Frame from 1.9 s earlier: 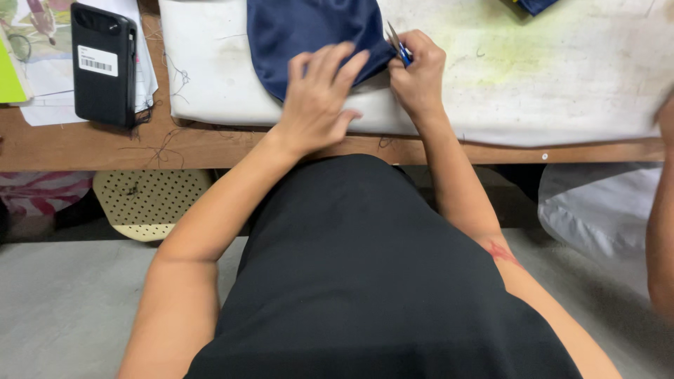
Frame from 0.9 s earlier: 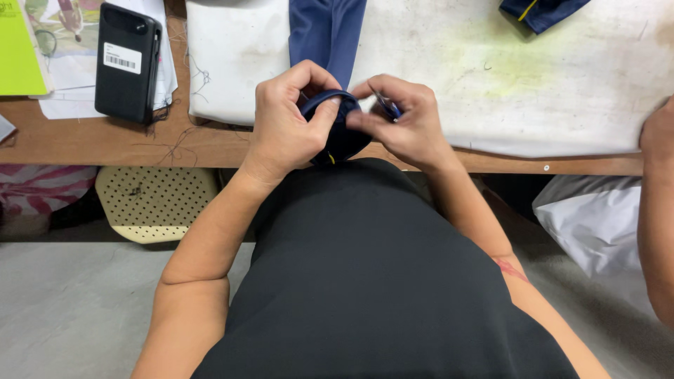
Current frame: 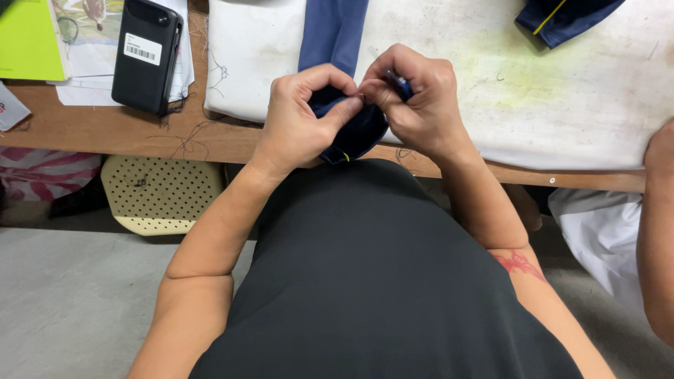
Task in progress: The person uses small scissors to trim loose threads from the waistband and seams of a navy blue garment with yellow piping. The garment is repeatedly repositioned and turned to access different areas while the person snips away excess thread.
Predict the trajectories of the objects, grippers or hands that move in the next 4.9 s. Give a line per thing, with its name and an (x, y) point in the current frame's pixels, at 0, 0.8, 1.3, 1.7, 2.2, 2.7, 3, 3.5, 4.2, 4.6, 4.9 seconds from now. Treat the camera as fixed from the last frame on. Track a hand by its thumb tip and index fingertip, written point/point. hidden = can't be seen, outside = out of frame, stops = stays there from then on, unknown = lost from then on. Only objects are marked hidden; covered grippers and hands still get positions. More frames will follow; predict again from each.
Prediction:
navy blue pants with yellow piping: (337, 63) (336, 65) (334, 60) (330, 56) (337, 40) (349, 46) (347, 49) (341, 51) (330, 81) (341, 69) (344, 57)
small blue-handled thread snips: (398, 82) (367, 99) (379, 83) (376, 46) (400, 40) (392, 98) (389, 103) (395, 103) (377, 126) (411, 65) (421, 65)
left hand: (357, 97)/(354, 92) (339, 64)/(335, 80) (331, 67)/(330, 74) (322, 74)/(315, 58) (339, 60)/(339, 59) (364, 75)/(360, 82) (366, 83)/(363, 86) (370, 85)/(369, 88) (302, 166)/(293, 127) (286, 81)/(285, 72) (286, 87)/(301, 49)
right hand: (368, 75)/(380, 80) (356, 93)/(376, 102) (350, 76)/(353, 70) (353, 51)/(352, 55) (378, 47)/(384, 33) (383, 92)/(398, 97) (386, 93)/(407, 106) (390, 100)/(407, 103) (369, 146)/(362, 122) (404, 75)/(401, 84) (414, 72)/(400, 70)

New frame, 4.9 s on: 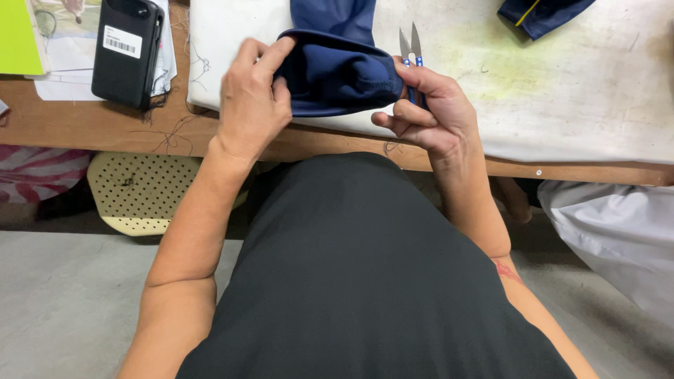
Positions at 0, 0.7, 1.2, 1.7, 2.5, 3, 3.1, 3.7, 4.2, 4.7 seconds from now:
navy blue pants with yellow piping: (335, 53) (354, 44) (346, 36) (343, 53) (339, 45) (327, 51) (327, 41) (326, 29) (333, 29) (337, 35)
small blue-handled thread snips: (413, 61) (423, 96) (387, 68) (393, 78) (354, 77) (375, 46) (372, 70) (340, 70) (348, 98) (335, 96)
left hand: (276, 84)/(291, 45) (353, 108)/(351, 29) (366, 100)/(371, 72) (328, 69)/(322, 66) (312, 69)/(304, 67) (294, 72)/(289, 69) (299, 70)/(293, 67) (310, 91)/(306, 64) (310, 79)/(300, 82) (303, 79)/(295, 83)
right hand: (407, 68)/(392, 66) (378, 92)/(390, 76) (379, 72)/(388, 79) (375, 83)/(390, 74) (354, 73)/(370, 82) (338, 62)/(345, 52) (331, 76)/(340, 69) (315, 76)/(323, 74) (327, 109)/(319, 93) (323, 94)/(347, 86)

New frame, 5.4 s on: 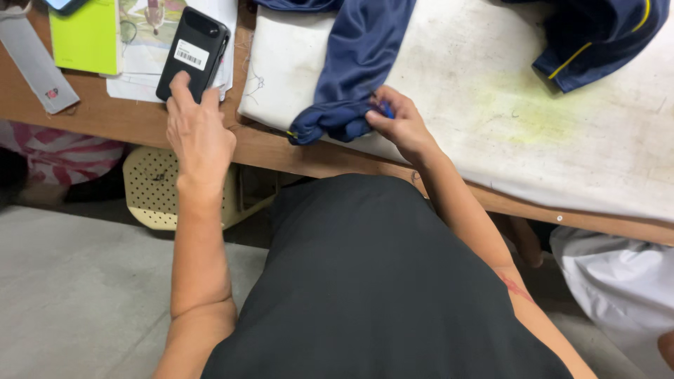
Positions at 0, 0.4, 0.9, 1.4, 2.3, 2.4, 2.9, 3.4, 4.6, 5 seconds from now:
navy blue pants with yellow piping: (356, 61) (366, 63) (365, 80) (375, 78) (367, 55) (369, 54) (362, 68) (355, 68) (364, 64) (373, 61)
small blue-handled thread snips: (383, 107) (456, 95) (427, 123) (454, 87) (416, 78) (410, 78) (404, 79) (395, 84) (376, 110) (479, 51)
left hand: (236, 113)/(239, 95) (281, 105)/(290, 90) (313, 148)/(311, 97) (321, 73)/(308, 113) (379, 100)/(370, 66) (376, 100)/(365, 67) (350, 117)/(354, 103) (352, 111)/(347, 101) (331, 98)/(327, 102) (261, 84)/(263, 26)
right hand: (363, 119)/(370, 111) (419, 111)/(431, 106) (426, 122)/(427, 114) (446, 90)/(438, 88) (387, 94)/(385, 79) (378, 99)/(379, 81) (369, 96)/(373, 98) (377, 92)/(386, 96) (357, 122)/(373, 106) (466, 30)/(461, 40)

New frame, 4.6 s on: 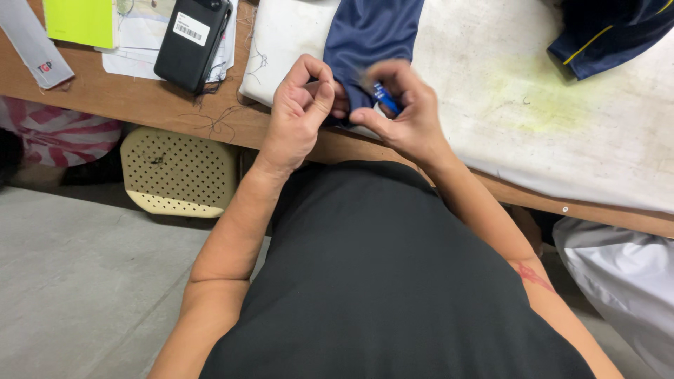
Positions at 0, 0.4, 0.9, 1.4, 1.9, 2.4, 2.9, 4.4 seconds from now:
navy blue pants with yellow piping: (369, 44) (378, 42) (379, 40) (410, 16) outside (405, 37) (405, 27) (402, 34)
small blue-handled thread snips: (381, 95) (492, 32) (456, 69) (490, 121) outside (455, 62) (449, 87) (472, 96)
left hand: (333, 82)/(328, 86) (258, 65)/(259, 0) (337, 49)/(329, 64) (297, 25)/outside (313, 0)/outside (359, 104)/(373, 51) (403, 99)/(405, 51) (402, 98)/(409, 67)
right hand: (360, 108)/(378, 90) (480, 8)/(474, 19) (442, 71)/(435, 79) (478, 123)/(470, 118) (345, 8)/outside (437, 94)/(426, 89) (410, 84)/(420, 78) (419, 87)/(427, 76)

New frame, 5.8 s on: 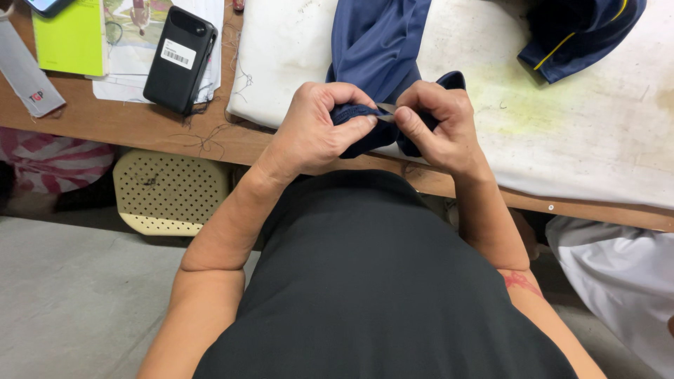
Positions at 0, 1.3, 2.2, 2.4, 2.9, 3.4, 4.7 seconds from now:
navy blue pants with yellow piping: (377, 61) (382, 45) (375, 58) (367, 59) (363, 44) outside (418, 7)
small blue-handled thread snips: (398, 115) (435, 89) (456, 67) (432, 82) (366, 145) (517, 77) (529, 11)
left hand: (374, 117)/(376, 116) (374, 121)/(374, 83) (326, 64)/(342, 59) (320, 63)/(334, 55) (233, 93)/(252, 89) outside outside
right hand: (399, 105)/(403, 115) (412, 86)/(401, 77) (427, 56)/(426, 61) (411, 69)/(411, 69) (350, 156)/(357, 146) (482, 67)/(498, 84) (515, 10)/(504, 19)

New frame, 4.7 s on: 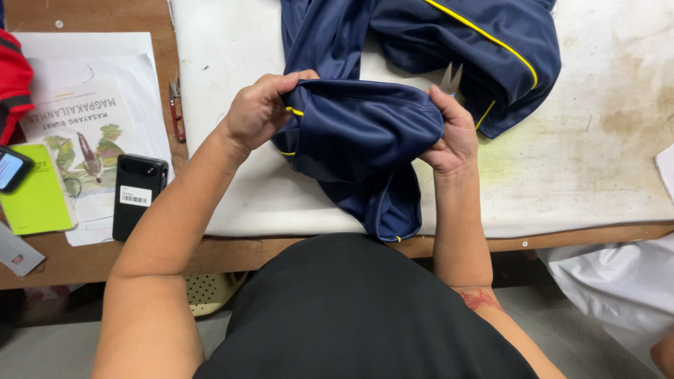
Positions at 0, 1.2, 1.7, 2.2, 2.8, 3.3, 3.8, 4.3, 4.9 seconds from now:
navy blue pants with yellow piping: (342, 111) outside (313, 146) (316, 156) (311, 162) (308, 159) (310, 165) (321, 149) (314, 160)
small blue-handled thread snips: (449, 89) hidden (372, 152) (355, 151) (325, 148) (312, 166) (313, 156) (296, 161) (311, 135)
left hand: (295, 74)/(319, 90) outside (314, 166)/(283, 114) (309, 173)/(294, 147) (288, 155)/(284, 160) (276, 154)/(272, 161) (273, 152)/(273, 158) (276, 154)/(270, 148) (297, 166)/(286, 162)

